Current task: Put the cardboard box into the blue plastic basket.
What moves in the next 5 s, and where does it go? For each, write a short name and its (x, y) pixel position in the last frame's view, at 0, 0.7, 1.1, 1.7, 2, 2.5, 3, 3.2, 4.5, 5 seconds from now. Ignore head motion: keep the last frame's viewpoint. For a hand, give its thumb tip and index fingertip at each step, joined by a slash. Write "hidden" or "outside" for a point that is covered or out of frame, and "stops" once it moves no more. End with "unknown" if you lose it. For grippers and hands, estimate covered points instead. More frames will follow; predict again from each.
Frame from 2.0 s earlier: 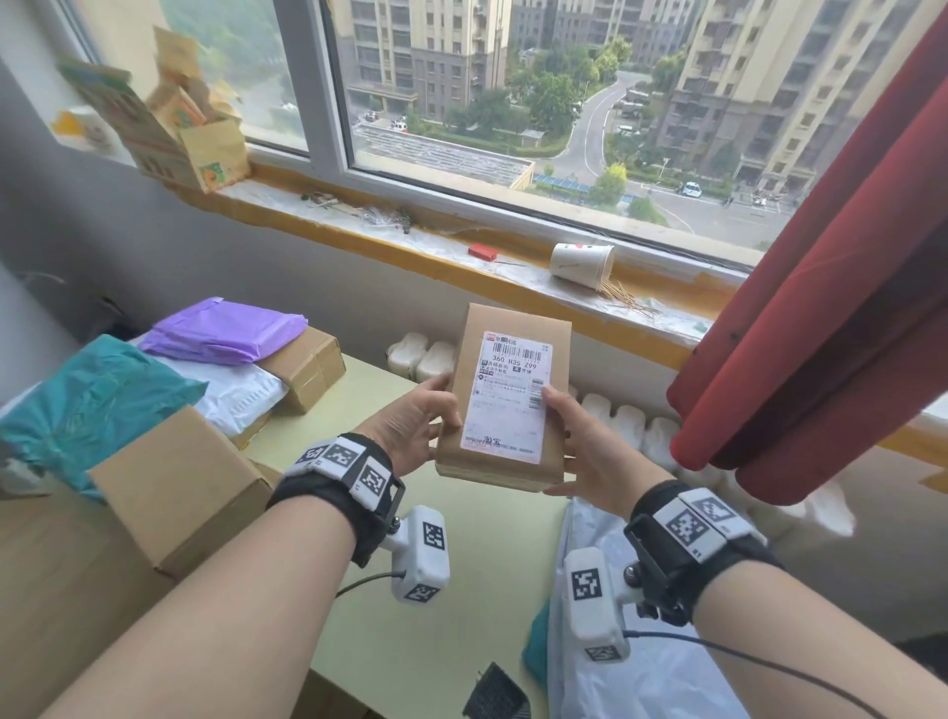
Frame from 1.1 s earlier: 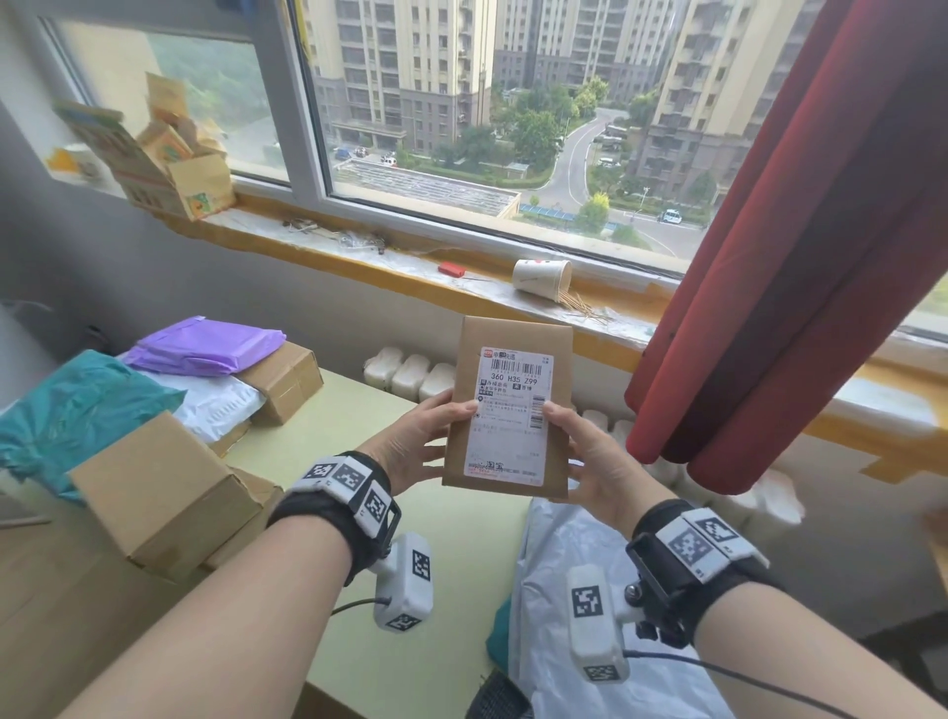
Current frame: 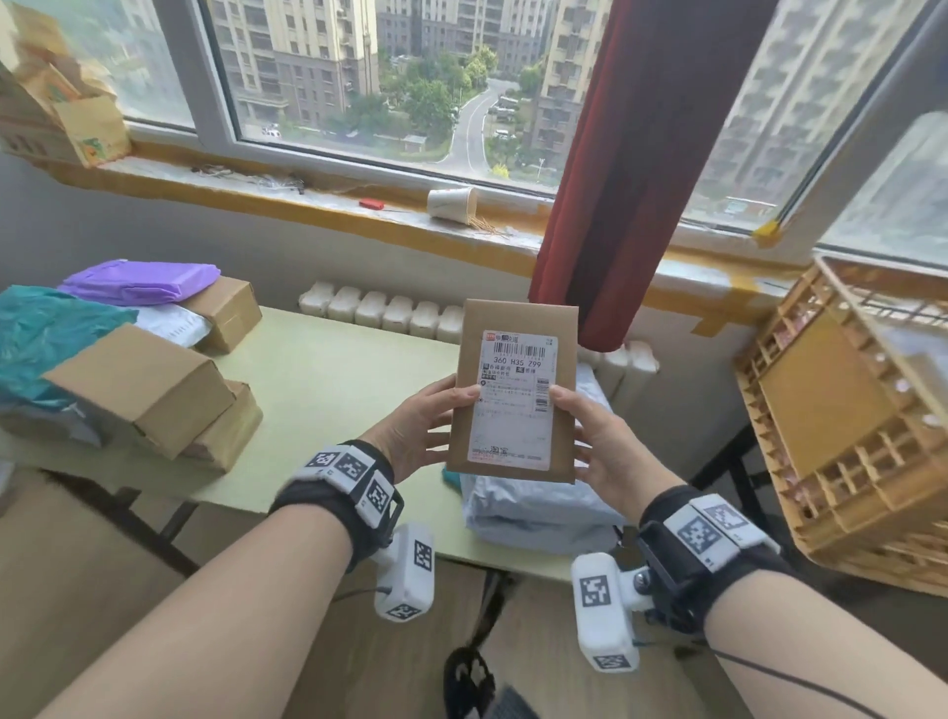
brown cardboard box with white label: (514, 390) (887, 507) outside outside outside outside outside outside outside outside
left hand: (479, 394)/(489, 387) (867, 505)/(855, 488) outside outside outside outside outside outside outside unknown
right hand: (548, 392)/(540, 399) outside/(932, 525) outside outside outside outside outside outside outside outside

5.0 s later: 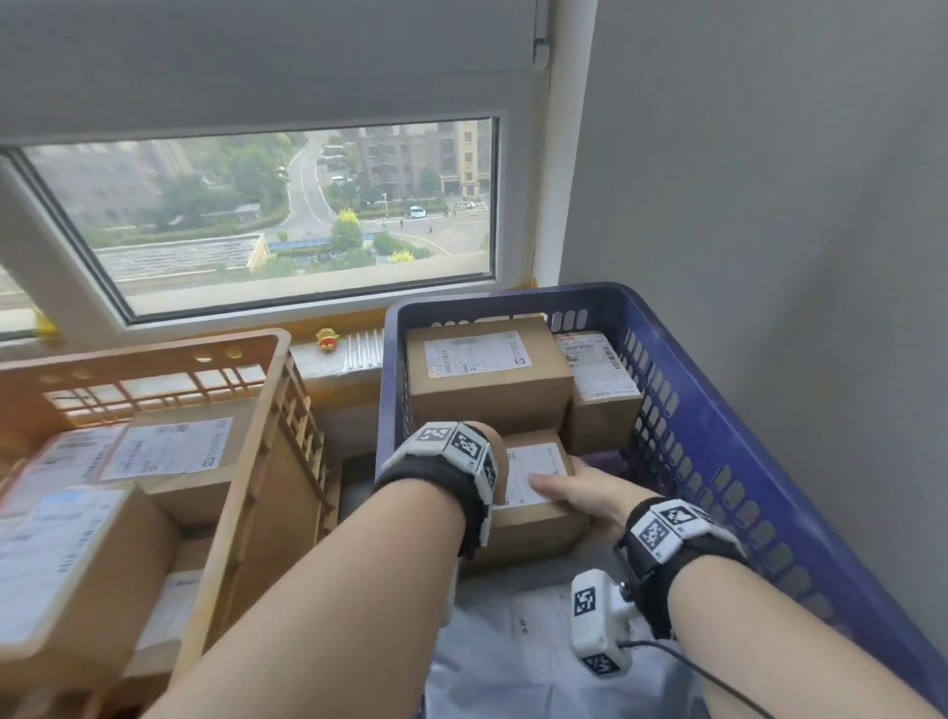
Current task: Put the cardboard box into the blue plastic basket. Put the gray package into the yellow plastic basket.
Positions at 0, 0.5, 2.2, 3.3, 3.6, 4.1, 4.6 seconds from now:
brown cardboard box with white label: (526, 497) (528, 499) (505, 538) hidden hidden hidden hidden
right hand: (521, 480)/(542, 466) (527, 508)/(548, 478) (502, 426)/(506, 428) outside outside outside outside

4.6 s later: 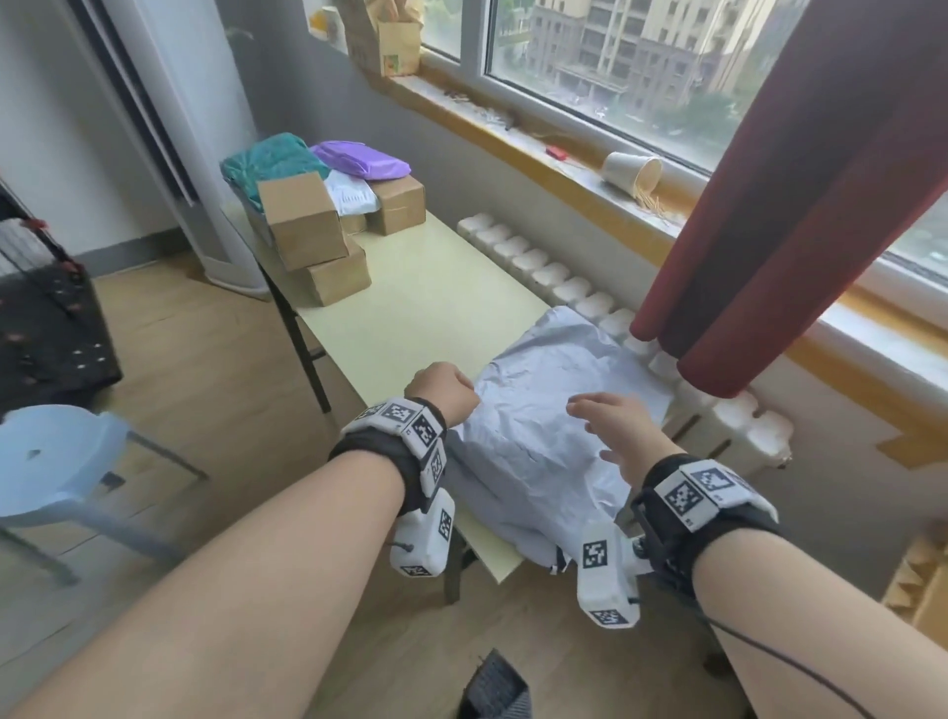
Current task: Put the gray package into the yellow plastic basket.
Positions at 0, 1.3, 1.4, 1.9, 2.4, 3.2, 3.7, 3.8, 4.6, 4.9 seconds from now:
gray package with red-marked label: (551, 422) (535, 379) (536, 365) (575, 268) (609, 235) (669, 209) (670, 223) (669, 193) (687, 202) (668, 229)
left hand: (466, 398)/(479, 395) (481, 340)/(478, 343) (492, 316)/(486, 317) (552, 189)/(550, 191) (570, 122)/(589, 156) (569, 133)/(548, 168) (556, 149)/(552, 161) (553, 134)/(547, 151) (621, 80)/(616, 116) (603, 146)/(596, 159)
right hand: (569, 407)/(564, 403) (528, 368)/(543, 366) (529, 342)/(548, 344) (552, 278)/(626, 220) (683, 225)/(661, 197) (817, 276)/(821, 240) (816, 269)/(826, 262) (844, 218)/(868, 273) (719, 248)/(738, 235) (735, 224)/(758, 233)

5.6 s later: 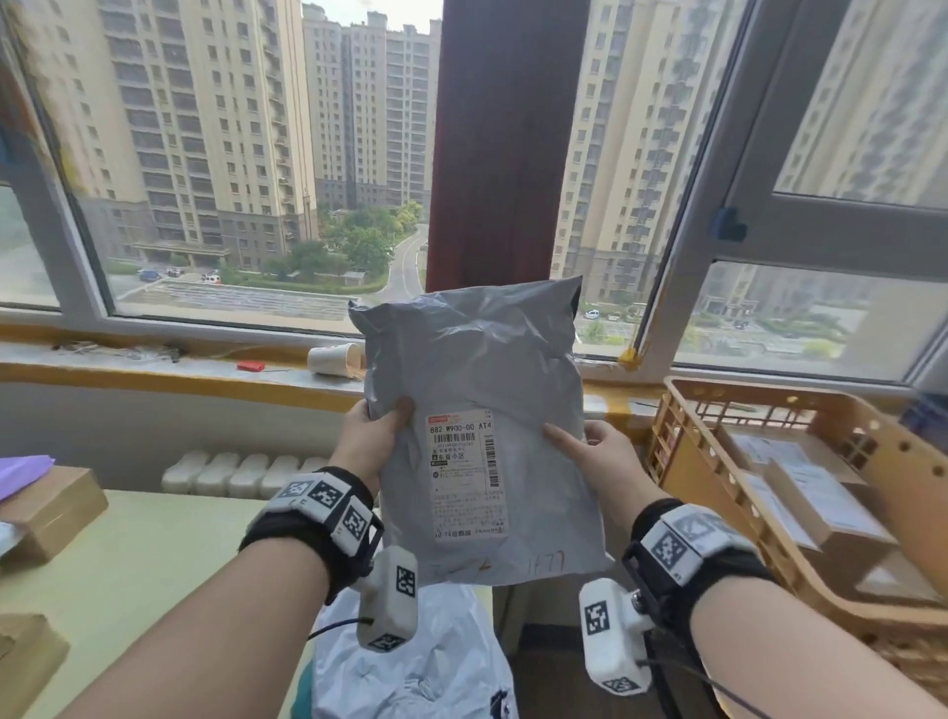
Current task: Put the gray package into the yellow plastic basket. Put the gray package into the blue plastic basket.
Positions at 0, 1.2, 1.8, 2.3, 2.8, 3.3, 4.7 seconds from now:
gray package with red-marked label: (477, 433) outside outside outside outside outside hidden
left hand: (413, 399)/(408, 403) (839, 393)/(821, 393) (940, 441)/(928, 333) (900, 540)/(880, 521) (891, 599)/(855, 574) (929, 593)/(867, 579) (733, 472)/(717, 477)
right hand: (539, 426)/(558, 428) outside outside outside outside outside/(937, 583) (750, 471)/(761, 483)

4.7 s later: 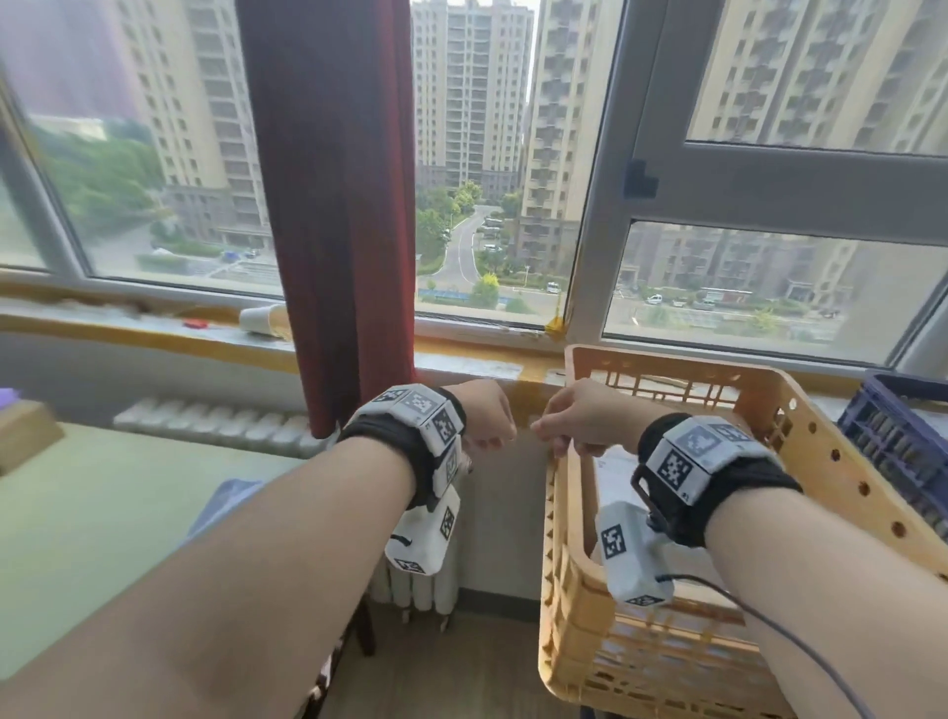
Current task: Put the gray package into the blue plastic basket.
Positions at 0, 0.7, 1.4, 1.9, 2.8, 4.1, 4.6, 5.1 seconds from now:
gray package with yellow-marked label: (230, 504) (230, 504) (230, 504) (152, 540) (80, 498) (114, 364) (156, 338) (195, 367)
left hand: (515, 426)/(510, 433) (258, 483)/(260, 492) (203, 557)/(218, 547) (200, 601)/(223, 564) (185, 518)/(204, 504) (179, 372)/(182, 380) (203, 357)/(220, 359) (213, 361)/(220, 357)
right hand: (532, 426)/(543, 439) (343, 490)/(346, 500) (267, 565)/(277, 552) (274, 589)/(278, 570) (199, 595)/(237, 528) (259, 317)/(273, 307) (273, 352)/(333, 324) (369, 384)/(353, 369)

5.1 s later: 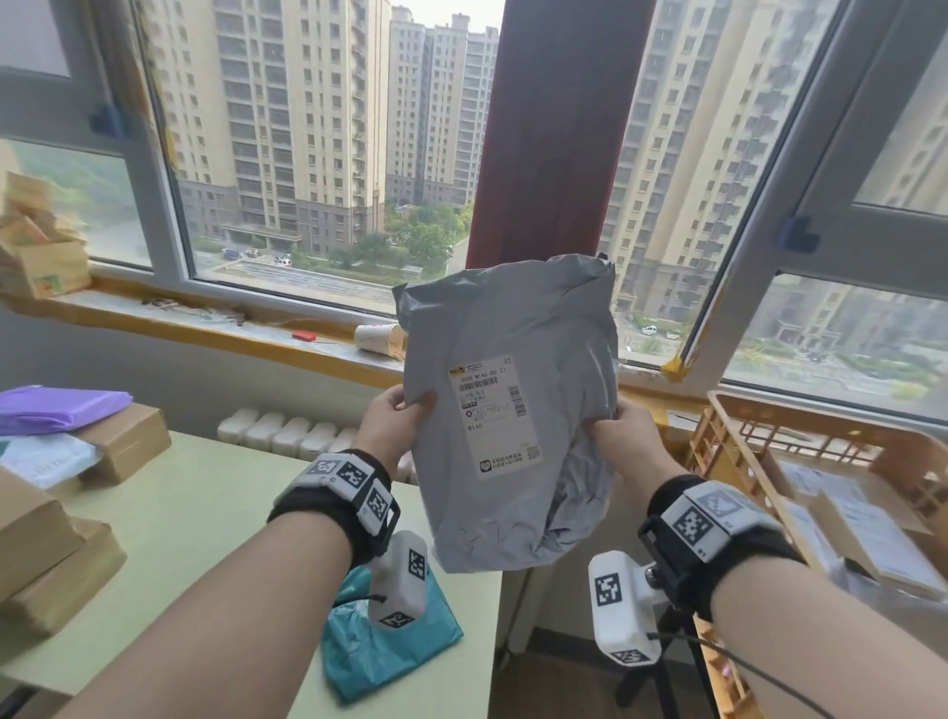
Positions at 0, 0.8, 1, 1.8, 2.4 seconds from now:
gray package with yellow-marked label: (511, 412) (633, 428) (716, 431) outside outside
left hand: (436, 393)/(436, 388) (553, 392)/(552, 395) (626, 389)/(627, 393) outside outside
right hand: (597, 429)/(581, 413) (714, 458)/(697, 436) (798, 470)/(783, 444) outside outside

